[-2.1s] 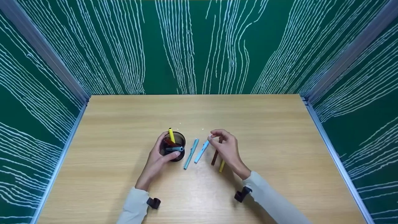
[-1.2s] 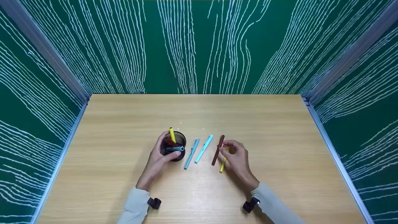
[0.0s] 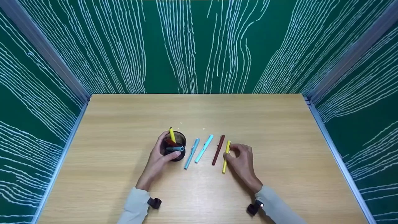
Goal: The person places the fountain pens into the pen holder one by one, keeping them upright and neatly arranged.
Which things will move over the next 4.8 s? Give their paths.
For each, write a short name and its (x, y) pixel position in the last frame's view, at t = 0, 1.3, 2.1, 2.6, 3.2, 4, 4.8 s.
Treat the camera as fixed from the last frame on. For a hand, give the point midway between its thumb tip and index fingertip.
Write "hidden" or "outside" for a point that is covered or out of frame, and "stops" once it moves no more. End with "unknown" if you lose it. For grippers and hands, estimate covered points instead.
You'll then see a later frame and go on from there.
yellow fountain pen: (226, 157) (237, 160) (236, 156) (242, 147) (242, 148) (228, 139) (214, 134)
right hand: (234, 149) (241, 153) (241, 154) (247, 146) (248, 142) (237, 135) (225, 128)

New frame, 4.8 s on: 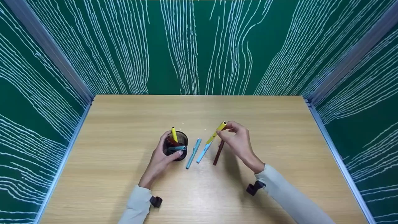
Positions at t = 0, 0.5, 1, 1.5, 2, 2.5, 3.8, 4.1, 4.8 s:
yellow fountain pen: (216, 134) (207, 131) (197, 130) (194, 129) (189, 134) (188, 140) (182, 138) stops
right hand: (226, 129) (217, 126) (207, 125) (201, 124) (197, 130) (197, 139) (220, 139) (224, 142) (228, 146)

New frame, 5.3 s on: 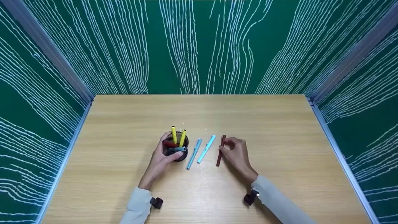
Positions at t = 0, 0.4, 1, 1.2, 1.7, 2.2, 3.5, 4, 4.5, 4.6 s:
dark red fountain pen: (221, 151) (221, 150) (223, 144) (224, 144) (227, 144) (231, 143) (231, 142) (222, 141) (214, 139) (213, 138)
right hand: (230, 144) (228, 142) (229, 143) (230, 144) (234, 146) (238, 144) (236, 139) (228, 138) (221, 136) (219, 135)

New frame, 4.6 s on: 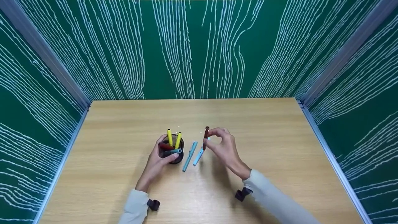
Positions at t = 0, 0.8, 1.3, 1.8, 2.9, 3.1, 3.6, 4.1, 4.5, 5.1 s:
dark red fountain pen: (206, 138) (191, 136) (184, 135) (178, 139) (171, 151) stops
light blue fountain pen: (200, 154) (200, 154) (200, 154) (200, 154) (200, 154) (200, 154) (200, 154) (200, 154) (199, 145) (198, 143)
right hand: (213, 137) (198, 133) (192, 133) (185, 137) (196, 138) (199, 141) (207, 145) (212, 147) stops

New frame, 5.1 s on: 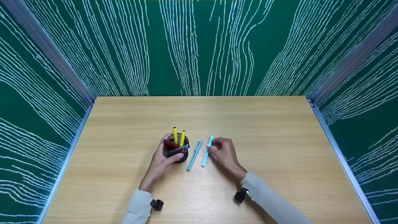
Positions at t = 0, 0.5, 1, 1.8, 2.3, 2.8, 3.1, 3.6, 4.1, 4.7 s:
light blue fountain pen: (207, 151) (209, 152) (210, 145) (215, 147) (216, 147) (216, 148) (211, 143) (202, 134) (191, 134) (185, 139)
right hand: (218, 144) (215, 143) (216, 145) (220, 145) (221, 147) (221, 144) (219, 139) (209, 130) (199, 131) (200, 135)

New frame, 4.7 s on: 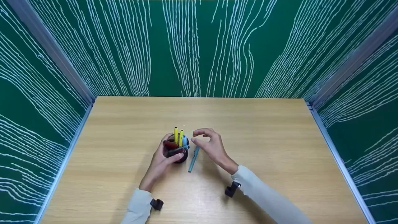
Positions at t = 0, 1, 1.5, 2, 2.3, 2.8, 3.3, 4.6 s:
right hand: (200, 135) (205, 154) (204, 153) (203, 153) (203, 153) (201, 155) (202, 152) (205, 152)

